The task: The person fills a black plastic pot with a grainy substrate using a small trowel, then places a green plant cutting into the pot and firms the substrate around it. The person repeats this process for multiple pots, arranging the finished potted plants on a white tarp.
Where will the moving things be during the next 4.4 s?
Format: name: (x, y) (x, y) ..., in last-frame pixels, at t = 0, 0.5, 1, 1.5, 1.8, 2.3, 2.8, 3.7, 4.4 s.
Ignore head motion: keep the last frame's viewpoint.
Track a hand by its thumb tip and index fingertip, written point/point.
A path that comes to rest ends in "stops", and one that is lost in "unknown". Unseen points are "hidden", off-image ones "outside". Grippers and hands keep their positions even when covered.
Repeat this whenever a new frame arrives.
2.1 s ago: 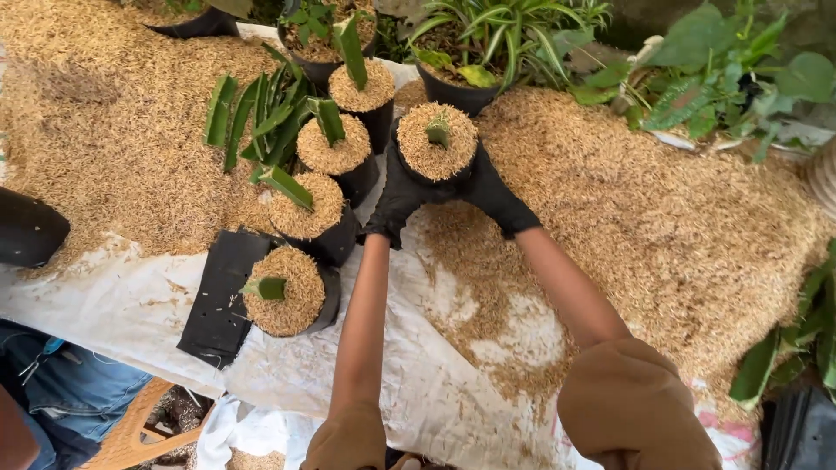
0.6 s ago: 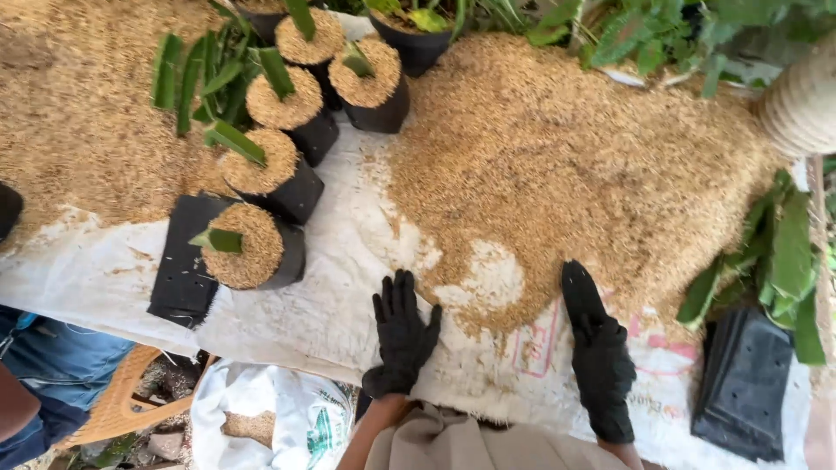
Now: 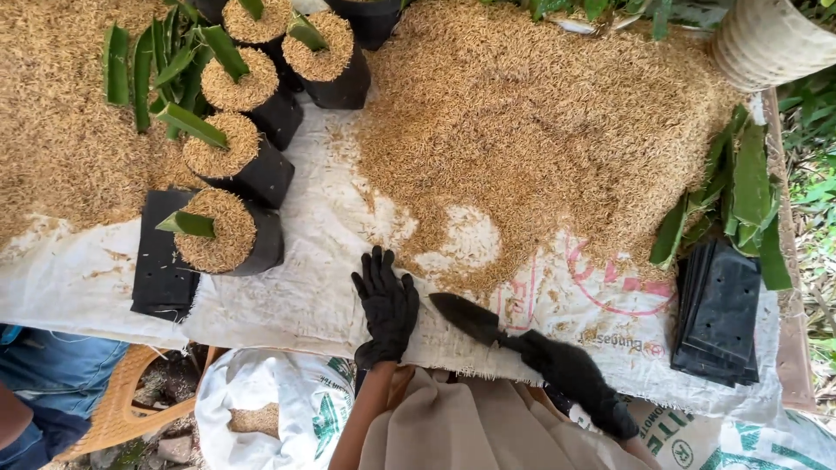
small black trowel: (481, 325) (419, 270) (366, 212) (488, 175) (526, 143) (498, 30) (529, 91) (588, 116) (664, 131)
left hand: (404, 278)/(390, 252) (408, 284)/(372, 253) stops
right hand: (530, 350)/(527, 347) (451, 303)/(458, 292) (378, 250)/(387, 244) (490, 226)/(485, 209) (530, 189)/(523, 187) (506, 31)/(512, 59) (557, 114)/(553, 113) (611, 147)/(609, 153) (661, 166)/(657, 173)

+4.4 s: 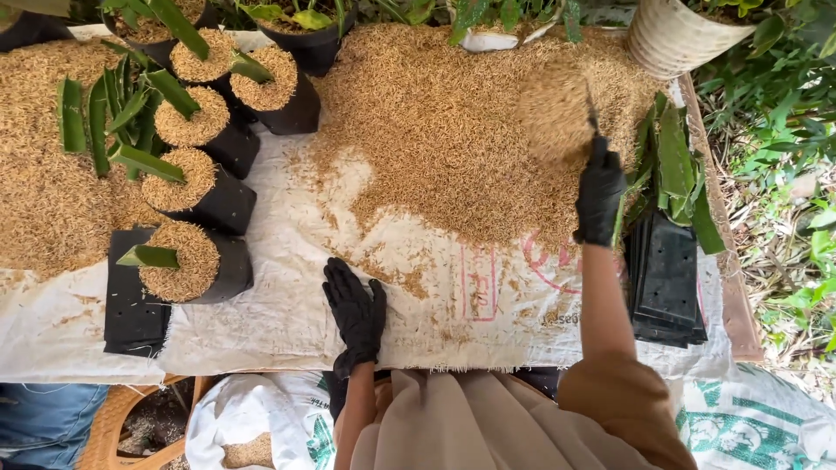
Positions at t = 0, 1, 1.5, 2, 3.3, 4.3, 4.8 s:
small black trowel: (593, 117) (590, 84) (585, 190) (529, 212) (434, 156) (520, 235) (532, 251)
right hand: (595, 149)/(594, 156) (595, 117)/(598, 111) (553, 216)/(560, 213) (555, 251)/(562, 231) (459, 183)/(464, 174) (508, 265)/(517, 250) (681, 219)/(677, 213)

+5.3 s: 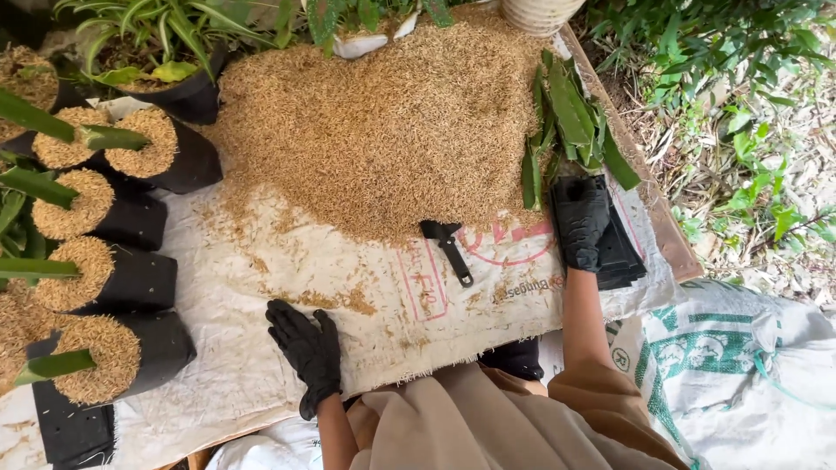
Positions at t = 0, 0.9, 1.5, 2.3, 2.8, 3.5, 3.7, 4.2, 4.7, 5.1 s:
black plastic grow bag: (604, 232) (567, 194) (366, 224) (369, 223) (374, 234) (385, 244) (387, 238) (386, 238) (374, 254) (374, 248)
left hand: (320, 313)/(281, 302) (341, 288)/(323, 263) (373, 234)/(364, 215) (336, 219)/(342, 212) (353, 244)/(349, 235) (352, 242)/(355, 236) (366, 250)/(346, 235) (400, 262)/(362, 226) (330, 242)/(364, 232) (407, 264)/(371, 228)
right hand: (556, 181)/(575, 183) (573, 202)/(574, 193) (386, 221)/(380, 207) (423, 234)/(400, 217) (384, 215)/(384, 209) (378, 224)/(363, 226) (381, 208)/(372, 209) (358, 223)/(349, 218) (353, 271)/(325, 233) (418, 256)/(413, 239)

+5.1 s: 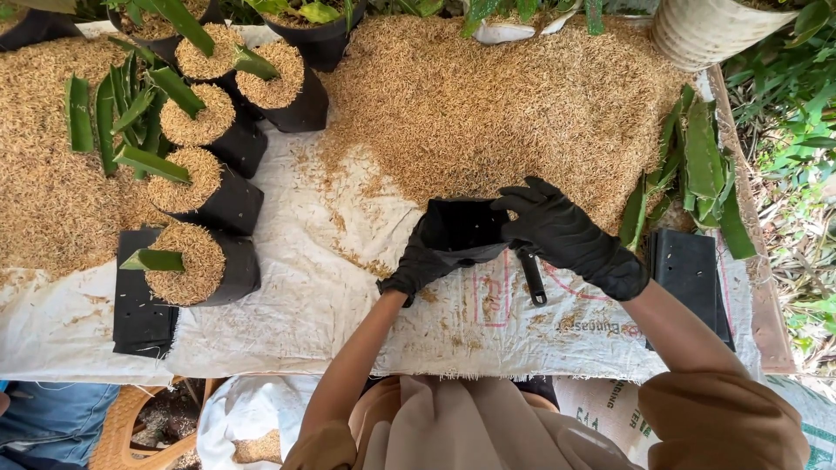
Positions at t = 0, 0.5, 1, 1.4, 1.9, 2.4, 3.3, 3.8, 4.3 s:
small black trowel: (529, 270) (529, 270) (529, 270) (529, 270) (529, 270) (529, 270) (555, 209) (585, 201) (558, 224)
left hand: (488, 257)/(457, 211) (476, 254)/(441, 193) (476, 261)/(439, 192) (474, 266)/(442, 196) (472, 267)/(440, 195) (473, 260)/(442, 193) (475, 255)/(449, 198) (471, 254)/(449, 204) (470, 258)/(444, 203)
right hand: (506, 253)/(506, 235) (452, 229)/(451, 233) (443, 230)/(429, 226) (489, 219)/(502, 160) (496, 214)/(490, 178) (522, 200)/(521, 176) (535, 222)/(547, 216) (604, 237)/(617, 221) (596, 255)/(594, 227)

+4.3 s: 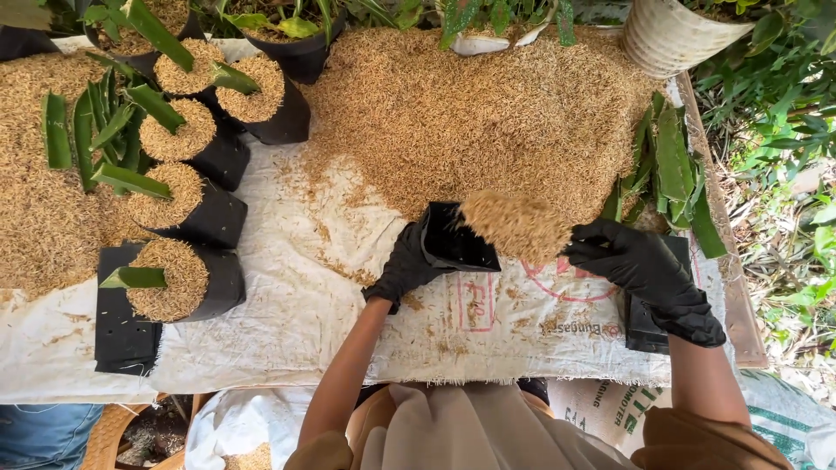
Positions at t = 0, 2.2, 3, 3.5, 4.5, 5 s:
small black trowel: (536, 235) (491, 228) (489, 227) (492, 229) (503, 253) (497, 218)
left hand: (456, 267)/(430, 214) (420, 240)/(418, 218) (458, 288)/(445, 273) (460, 304)/(452, 275) (466, 265)/(421, 217) (466, 266)/(424, 217)
right hand: (576, 262)/(573, 235) (491, 231)/(496, 203) (490, 233)/(496, 211) (496, 238)/(504, 211) (519, 289)/(524, 279) (493, 228)/(502, 226)

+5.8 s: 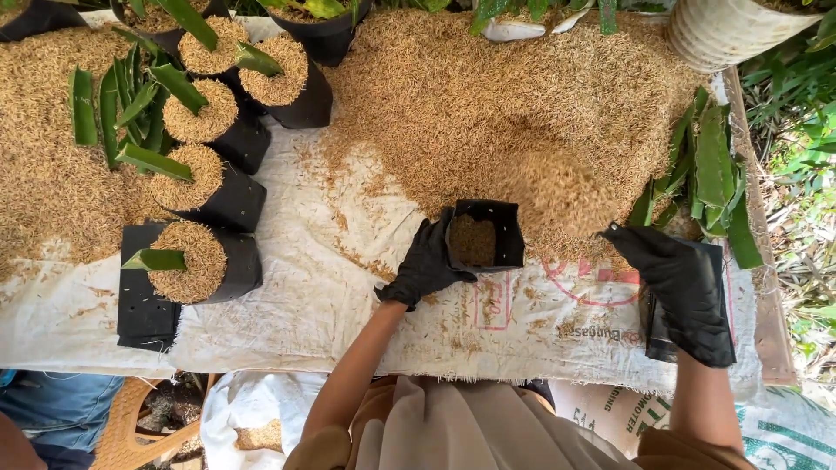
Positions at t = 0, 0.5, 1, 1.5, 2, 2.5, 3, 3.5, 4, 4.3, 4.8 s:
small black trowel: (581, 211) (548, 249) (509, 225) (492, 225) (491, 234) (488, 251) (489, 234) (495, 219) (496, 219) (490, 235) (586, 268)
left hand: (475, 282)/(444, 208) (478, 280)/(448, 210) (475, 281)/(443, 210) (476, 285)/(446, 212) (471, 280)/(443, 208) (474, 278)/(455, 212) (477, 271)/(446, 210) (477, 276)/(453, 215) (472, 277)/(454, 216) (469, 263)/(460, 222) (478, 281)/(447, 207)
right hand: (621, 253)/(618, 228) (601, 273)/(592, 249) (555, 247)/(554, 224) (537, 248)/(531, 225) (532, 253)/(538, 222) (537, 248)/(538, 219) (526, 245)/(524, 217) (530, 241)/(525, 216) (524, 233)/(522, 209) (532, 254)/(530, 228) (619, 310)/(620, 326)

